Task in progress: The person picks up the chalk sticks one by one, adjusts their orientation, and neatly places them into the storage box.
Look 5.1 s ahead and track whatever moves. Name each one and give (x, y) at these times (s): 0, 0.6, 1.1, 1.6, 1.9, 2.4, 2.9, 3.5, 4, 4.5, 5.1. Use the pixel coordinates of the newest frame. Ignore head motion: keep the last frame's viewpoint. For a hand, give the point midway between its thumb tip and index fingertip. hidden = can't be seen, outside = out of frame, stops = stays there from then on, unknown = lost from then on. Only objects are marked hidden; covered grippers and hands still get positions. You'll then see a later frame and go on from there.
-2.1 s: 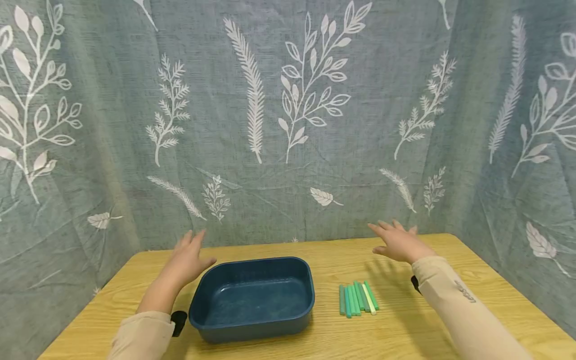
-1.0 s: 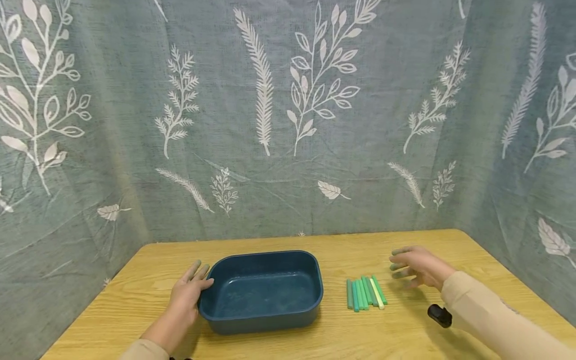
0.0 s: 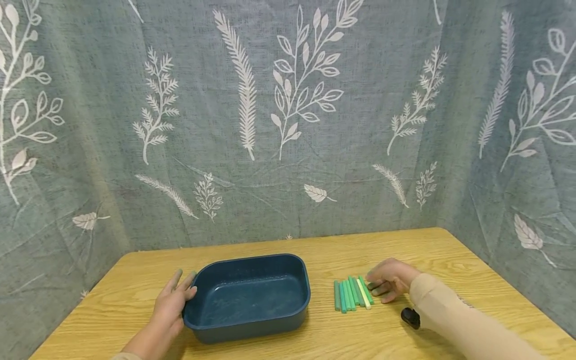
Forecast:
bright green chalk stick: (367, 290) (367, 290) (368, 291) (368, 290) (368, 289) (370, 286) (375, 278) (367, 270) (351, 259) (335, 253) (315, 247)
right hand: (353, 274) (351, 281) (351, 282) (351, 281) (352, 282) (356, 278) (361, 270) (350, 264) (336, 254) (320, 247) (301, 241)

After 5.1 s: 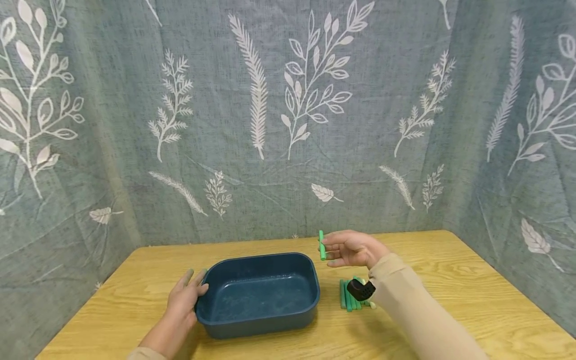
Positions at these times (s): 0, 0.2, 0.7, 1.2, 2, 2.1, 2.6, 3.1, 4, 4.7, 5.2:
bright green chalk stick: (322, 245) (313, 241) (292, 245) (266, 249) (240, 271) (238, 275) (229, 287) (225, 294) (218, 305) stops
right hand: (309, 240) (300, 237) (278, 239) (255, 242) (228, 267) (226, 271) (218, 283) (215, 291) (226, 275) (272, 250) (300, 250)

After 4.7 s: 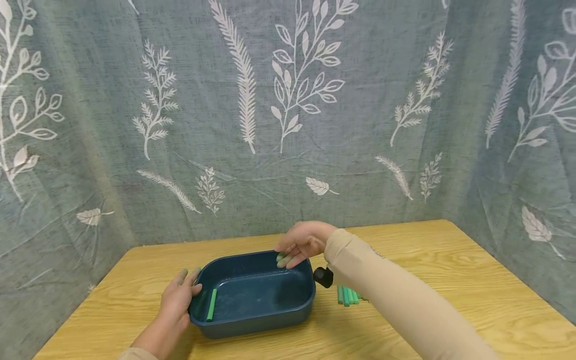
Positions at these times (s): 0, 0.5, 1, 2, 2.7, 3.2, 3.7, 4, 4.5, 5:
pale yellow chalk stick: hidden (367, 287) (367, 287) (367, 287) (367, 287) (367, 287) (370, 287) (372, 284) (374, 284) (376, 270)
right hand: (265, 248) (294, 246) (316, 243) (350, 255) (353, 265) (352, 270) (352, 275) (353, 273) (355, 273) (359, 262)

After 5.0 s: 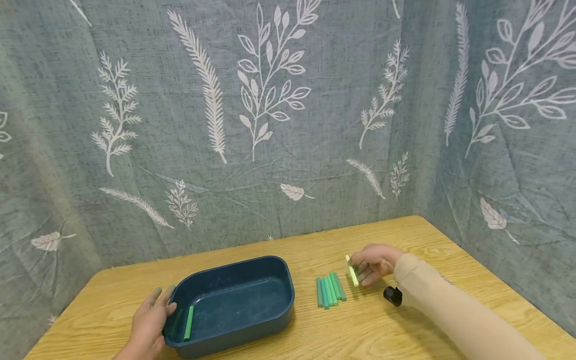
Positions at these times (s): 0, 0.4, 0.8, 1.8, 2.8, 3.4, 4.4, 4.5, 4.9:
pale yellow chalk stick: (352, 271) (345, 262) (330, 255) (266, 257) (212, 293) (201, 316) (193, 321) stops
right hand: (336, 264) (330, 255) (315, 249) (256, 248) (200, 287) (194, 301) (243, 259) (252, 257) (271, 259)

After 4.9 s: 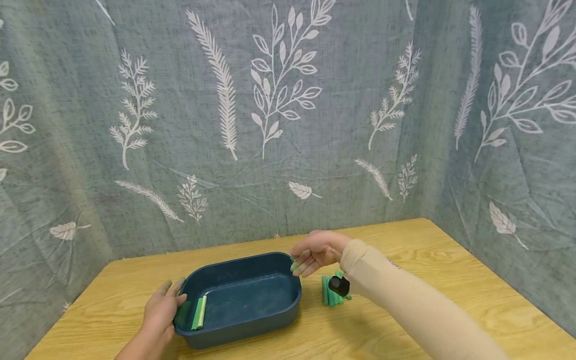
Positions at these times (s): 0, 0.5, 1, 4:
right hand: (280, 254) (308, 252) (328, 255) (330, 274)

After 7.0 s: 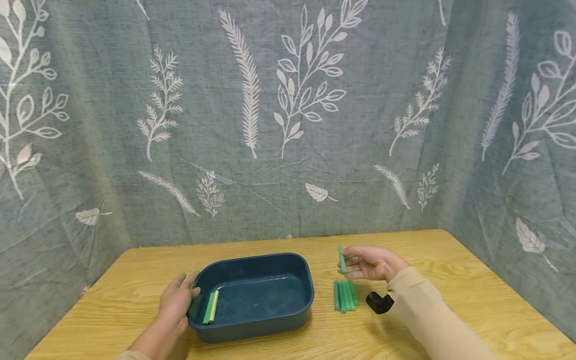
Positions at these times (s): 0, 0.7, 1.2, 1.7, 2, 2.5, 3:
dull green chalk stick: (342, 259) (311, 255) (285, 252) (260, 262) (248, 267) (239, 285) (230, 303)
right hand: (327, 253) (299, 248) (272, 245) (249, 252) (239, 260) (229, 275) (221, 293)

